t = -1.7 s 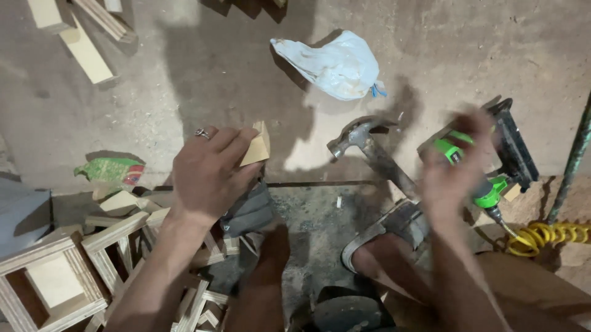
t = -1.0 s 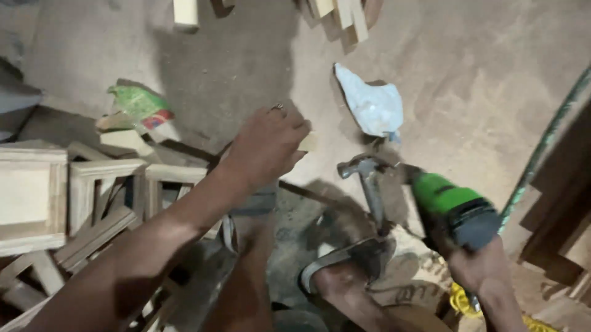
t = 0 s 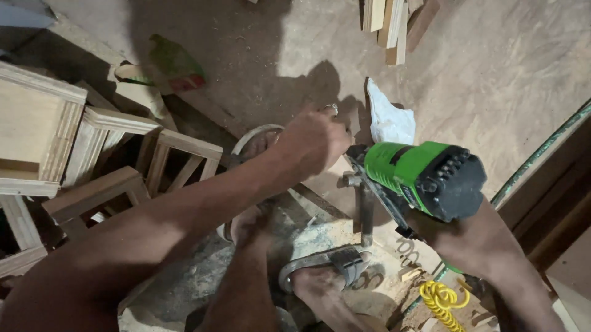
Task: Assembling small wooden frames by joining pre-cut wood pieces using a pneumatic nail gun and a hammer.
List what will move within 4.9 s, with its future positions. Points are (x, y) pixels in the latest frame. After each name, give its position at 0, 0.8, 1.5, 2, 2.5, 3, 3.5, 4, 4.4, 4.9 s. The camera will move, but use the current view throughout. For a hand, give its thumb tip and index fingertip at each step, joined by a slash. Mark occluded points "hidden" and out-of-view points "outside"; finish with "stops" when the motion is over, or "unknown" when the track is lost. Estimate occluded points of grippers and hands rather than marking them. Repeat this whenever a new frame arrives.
green pneumatic nail gun: (420, 180) (437, 181) (420, 199) (448, 200) stops
pale blue plastic glue bag: (390, 120) (390, 120) (390, 120) (390, 120) (395, 128) (391, 146) (403, 178) (407, 175) (411, 143) (411, 143)
partly built plywood frame: hidden (352, 148) (366, 103) (424, 77) (451, 68) (451, 68) (451, 68) (451, 68) (451, 68) (361, 76)
short plywood strip: (374, 15) (374, 15) (374, 15) (374, 15) (374, 15) (388, 30) (380, 141) (387, 145) (363, 133) (384, 154)
left hand: (343, 133)/(331, 152) (331, 134)/(328, 146) (305, 95)/(300, 84) (316, 62)/(301, 50) (359, 5)/outside (370, 29)/(388, 26) (374, 156)/(394, 142) (377, 153)/(401, 132) (363, 129)/(359, 105) (271, 109)/(298, 98)
right hand: (400, 220)/(399, 188) (418, 214)/(429, 178) (402, 213)/(437, 205) (372, 117)/(402, 101) (398, 130)/(397, 114) (401, 135)/(393, 128) (405, 181)/(401, 187) (403, 153)/(404, 169) (400, 131)/(401, 121) (404, 146)/(389, 136)

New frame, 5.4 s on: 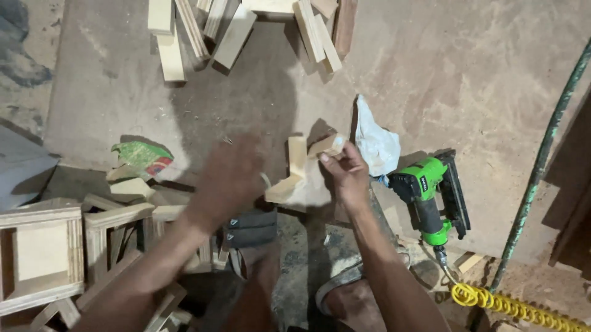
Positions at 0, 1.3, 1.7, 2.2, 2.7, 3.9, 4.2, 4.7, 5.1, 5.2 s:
partly built plywood frame: (293, 172) (263, 120) (297, 145) (317, 139) (336, 133) (365, 139) stops
short plywood strip: (326, 147) (332, 158) (312, 137) hidden hidden hidden hidden hidden hidden hidden
left hand: (258, 165)/(263, 143) (260, 136)/(252, 113) (288, 171)/(277, 131) (300, 161)/(293, 132) (304, 153)/(306, 128) (319, 158)/(325, 129) (326, 156)/(328, 128) (320, 153)/(323, 128) stops
right hand: (321, 158)/(330, 138) (319, 167)/(326, 140) (298, 157)/(297, 127) (302, 154)/(301, 128) (309, 150)/(312, 121) (320, 147)/(318, 121) (320, 148)/(318, 121) (320, 148)/(317, 123) (320, 150)/(320, 121) (317, 155)/(326, 116)

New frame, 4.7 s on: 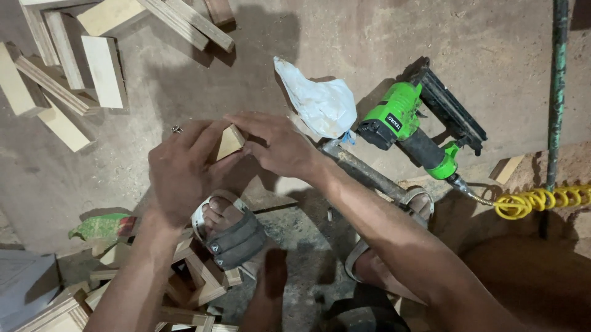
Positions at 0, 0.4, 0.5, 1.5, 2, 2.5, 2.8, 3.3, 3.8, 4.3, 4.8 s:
green pneumatic nail gun: (416, 123) (416, 123) (416, 123) (403, 123) (287, 152) (234, 172) (220, 166) (230, 175) (413, 135) (359, 176) (359, 176)
pale blue plastic glue bag: (320, 103) (320, 103) (320, 103) (320, 103) (320, 103) (320, 103) (320, 103) (320, 103) (320, 103) (311, 107) (276, 160)
partly built plywood frame: (229, 142) (231, 143) (229, 140) (242, 142) (254, 134) (256, 130) (255, 130) (255, 134) (185, 171) (197, 162) (225, 183)
left hand: (242, 151)/(229, 124) (243, 153)/(229, 124) (242, 152)/(229, 123) (243, 158)/(231, 131) (253, 153)/(234, 133) (235, 141)/(236, 132) (243, 146)/(236, 129) (246, 154)/(235, 124) (155, 145)/(172, 147) (217, 199)/(183, 140) (232, 226)/(201, 158)
right hand: (248, 142)/(226, 119) (247, 144)/(225, 116) (246, 152)/(226, 109) (396, 159)/(426, 114) (316, 207)/(297, 158) (290, 206)/(271, 159) (290, 198)/(281, 138) (317, 192)/(307, 149) (426, 147)/(473, 107) (315, 116)/(331, 71) (260, 154)/(264, 145)

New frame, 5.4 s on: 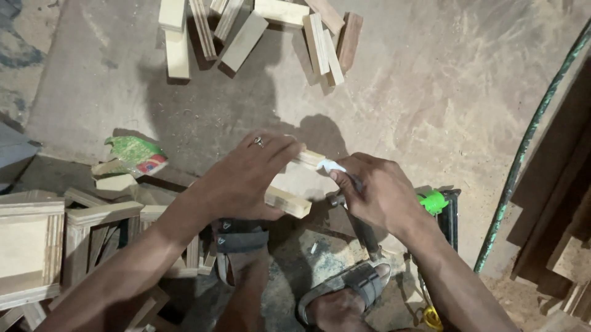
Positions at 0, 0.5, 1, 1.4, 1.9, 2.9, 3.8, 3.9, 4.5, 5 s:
pale blue plastic glue bag: (340, 175) (330, 212) (380, 145) (389, 148) stops
partly built plywood frame: (288, 183) (288, 175) (271, 140) (278, 131) (291, 144) (293, 142) (323, 149) (324, 164) (319, 160) (319, 160)
short pale wood strip: (333, 59) (333, 59) (333, 59) (330, 49) (360, 126) (290, 212) (311, 158) stops
left hand: (282, 215)/(303, 150) (295, 215)/(298, 132) (258, 181)/(268, 116) (270, 173)/(275, 131) (263, 148)/(288, 103) (284, 225)/(289, 191) (319, 179)/(328, 140) (314, 178)/(327, 147) (315, 171)/(323, 145) (316, 174)/(327, 146)
right hand: (333, 174)/(334, 181) (330, 224)/(318, 210) (364, 156)/(385, 140) (326, 76)/(340, 62) (370, 147)/(360, 135) (299, 235)/(307, 197) (304, 172)/(325, 139) (305, 169)/(321, 139) (316, 163)/(318, 141) (315, 162)/(320, 142)

